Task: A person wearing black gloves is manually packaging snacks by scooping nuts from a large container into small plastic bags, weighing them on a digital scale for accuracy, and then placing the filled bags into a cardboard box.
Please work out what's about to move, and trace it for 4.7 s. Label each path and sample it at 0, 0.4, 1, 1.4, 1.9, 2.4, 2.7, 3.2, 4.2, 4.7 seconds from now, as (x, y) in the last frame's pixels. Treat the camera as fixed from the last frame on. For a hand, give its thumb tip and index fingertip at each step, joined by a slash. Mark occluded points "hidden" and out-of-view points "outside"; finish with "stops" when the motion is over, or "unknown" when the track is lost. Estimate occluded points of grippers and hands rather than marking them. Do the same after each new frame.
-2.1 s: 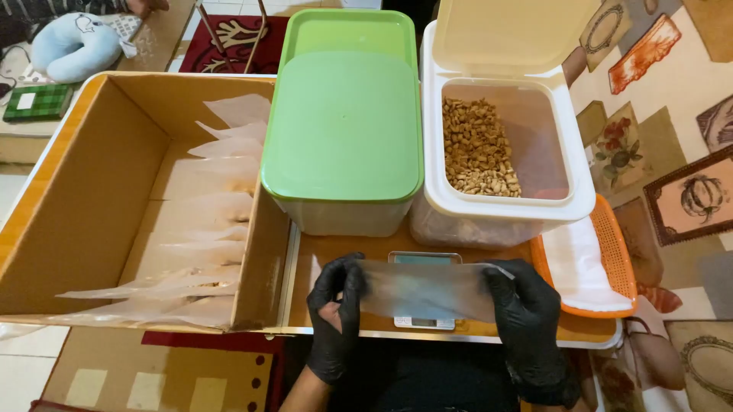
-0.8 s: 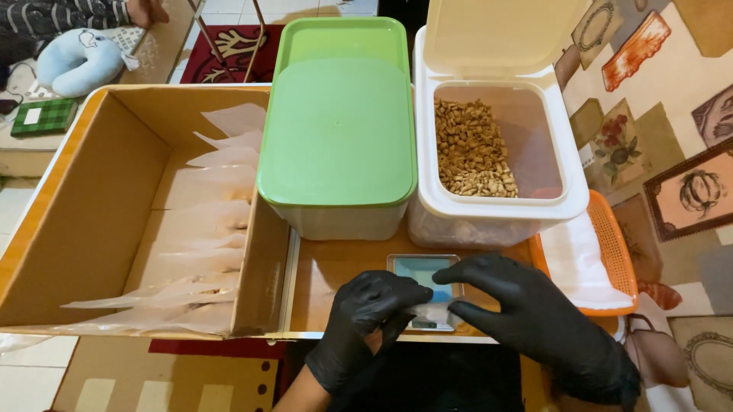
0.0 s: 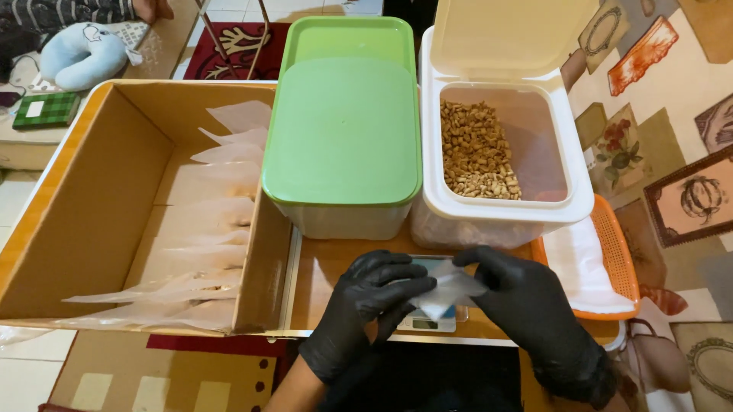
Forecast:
small clear plastic bag: (444, 290) (429, 278) (421, 281) (416, 284) (418, 287) (432, 295) (445, 298) (435, 302) (441, 339) (438, 334)
left hand: (418, 298)/(433, 281) (439, 307)/(432, 266) (385, 291)/(381, 282) (390, 299)/(381, 304) (395, 294)/(391, 291) (413, 334)/(423, 334) (396, 321)/(402, 320) (388, 298)/(404, 297) (409, 289)/(413, 287) (419, 306)/(425, 293)
right hand: (462, 285)/(458, 263) (454, 278)/(450, 253) (448, 299)/(457, 270) (440, 308)/(452, 298) (441, 308)/(450, 290) (451, 289)/(453, 276) (458, 357)/(456, 351) (473, 310)/(476, 329) (456, 320)/(452, 269) (458, 306)/(450, 305)

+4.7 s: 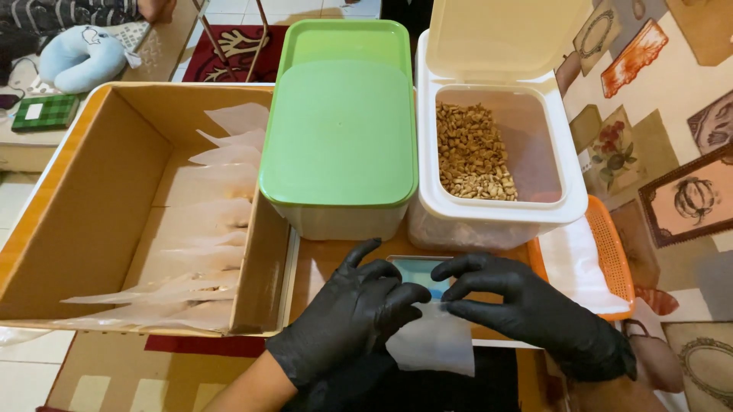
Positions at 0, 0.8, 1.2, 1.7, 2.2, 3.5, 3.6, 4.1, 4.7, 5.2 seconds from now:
small clear plastic bag: (433, 336) (415, 330) (415, 264) (411, 261) (404, 269) (416, 277) (418, 278) (416, 274) (419, 276) (421, 277)
left hand: (414, 309)/(420, 296) (383, 307)/(421, 286) (399, 288)/(381, 264) (393, 283)/(378, 266) (375, 288)/(374, 281) (383, 302)/(385, 298) (386, 298)/(386, 289) (382, 295)/(384, 296) stops
right hand: (453, 308)/(445, 307) (454, 315)/(455, 313) (447, 286)/(452, 274) (435, 298)/(444, 274) (449, 316)/(444, 302) (445, 291)/(454, 290) (446, 289)/(450, 278) (450, 290)/(460, 290) (448, 294)/(460, 297) (446, 295)/(460, 296)

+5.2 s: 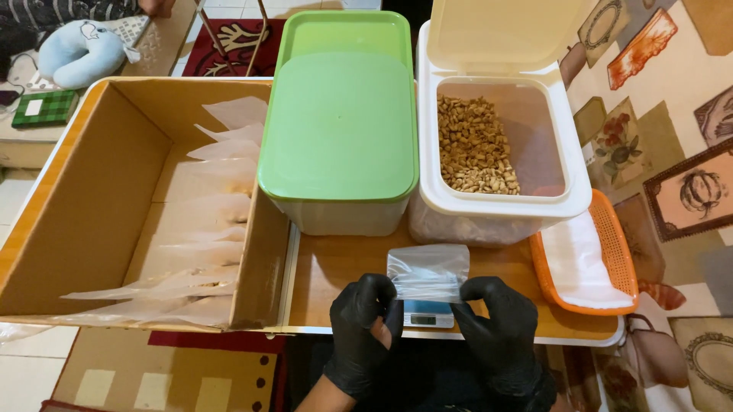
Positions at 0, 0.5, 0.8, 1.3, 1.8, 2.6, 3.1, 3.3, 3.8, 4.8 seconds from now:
small clear plastic bag: (427, 274) (432, 279) (438, 283) (433, 293) (430, 284) (426, 283) (423, 288) (426, 289) (422, 297) (425, 288)
left hand: (393, 293)/(390, 295) (407, 303)/(412, 279) (412, 283)/(418, 286) (422, 284)/(414, 275) (416, 286)/(411, 274) (413, 285)/(410, 278) (400, 284)/(407, 278) (406, 289)/(413, 281) (400, 287)/(404, 275) (414, 295)/(407, 298)
right hand: (452, 292)/(466, 293) (457, 296)/(469, 299) (446, 310)/(461, 282) (463, 314)/(446, 301) (456, 331)/(437, 311) (442, 336)/(428, 316) (448, 342)/(444, 325) (437, 349)/(431, 325) (445, 351)/(443, 332) (458, 338)/(452, 323)

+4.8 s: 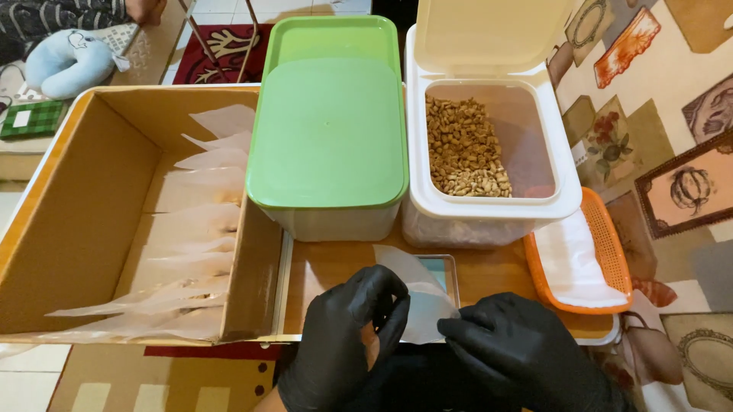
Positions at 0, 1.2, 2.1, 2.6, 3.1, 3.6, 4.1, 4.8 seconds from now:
small clear plastic bag: (417, 293) (439, 286) (450, 262) (459, 251) (463, 251) (456, 256) (441, 286) (443, 316)
metal scoop: hidden (487, 194) (478, 149) (463, 182) (450, 197) (456, 183) (481, 158) (458, 241)
left hand: (406, 300)/(399, 303) (455, 318)/(439, 249) (461, 289)/(448, 232) (472, 275)/(461, 222) (471, 275)/(466, 224) (465, 279)/(459, 224) (444, 301)/(464, 261) (433, 303)/(492, 293)
right hand: (451, 342)/(445, 327) (502, 172)/(500, 161) (505, 158)/(520, 158) (477, 166)/(497, 165) (453, 190)/(475, 192) (464, 162)/(471, 171) (491, 123)/(486, 126) (492, 222)/(507, 238)

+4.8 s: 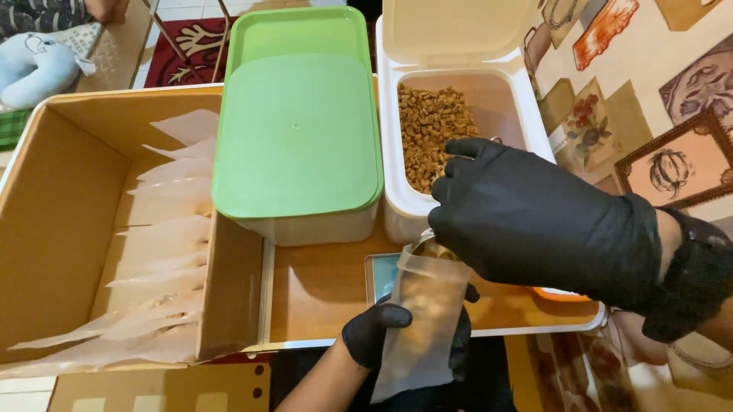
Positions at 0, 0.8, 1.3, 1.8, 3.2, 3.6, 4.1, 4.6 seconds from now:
small clear plastic bag: (421, 323) (401, 339) (397, 275) (398, 267) (448, 291) (448, 287) stops
metal scoop: (433, 245) (403, 262) (427, 221) (479, 92) hidden (419, 146) (424, 141) (427, 184)
left hand: (410, 312)/(471, 295) (339, 280)/(434, 262) (363, 282)/(376, 267) (355, 286)/(372, 264) (395, 287)/(405, 270) (400, 288)/(412, 272) (404, 289)/(418, 271) (405, 288)/(417, 269)
right hand: (466, 225)/(482, 240) (430, 296)/(433, 297) (427, 254)/(444, 255) (501, 135)/(493, 141) (442, 133)/(433, 131) (440, 148)/(448, 151) (423, 140)/(457, 140) (427, 176)/(455, 180)

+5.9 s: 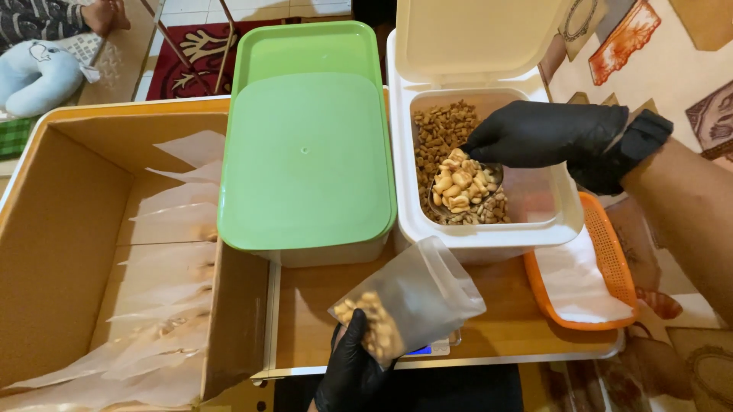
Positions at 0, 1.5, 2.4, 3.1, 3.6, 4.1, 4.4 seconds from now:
small clear plastic bag: (408, 302) (415, 297) (409, 289) (393, 298) (397, 297) (412, 315) (408, 323)
metal scoop: (464, 185) (461, 274) (489, 233) (489, 210) (493, 215) (497, 223) (497, 223)
left hand: (359, 313)/(370, 298) (373, 303)/(391, 281) (371, 305)/(392, 277) (354, 313)/(376, 283) (355, 310)/(382, 282) (370, 325)/(387, 296) (358, 317)/(384, 289)
right hand: (472, 152)/(466, 151) (458, 251)/(517, 265) (526, 185)/(591, 209) (539, 199)/(532, 209) (484, 266)/(468, 254) (488, 339)/(476, 337) (489, 358)/(467, 343)

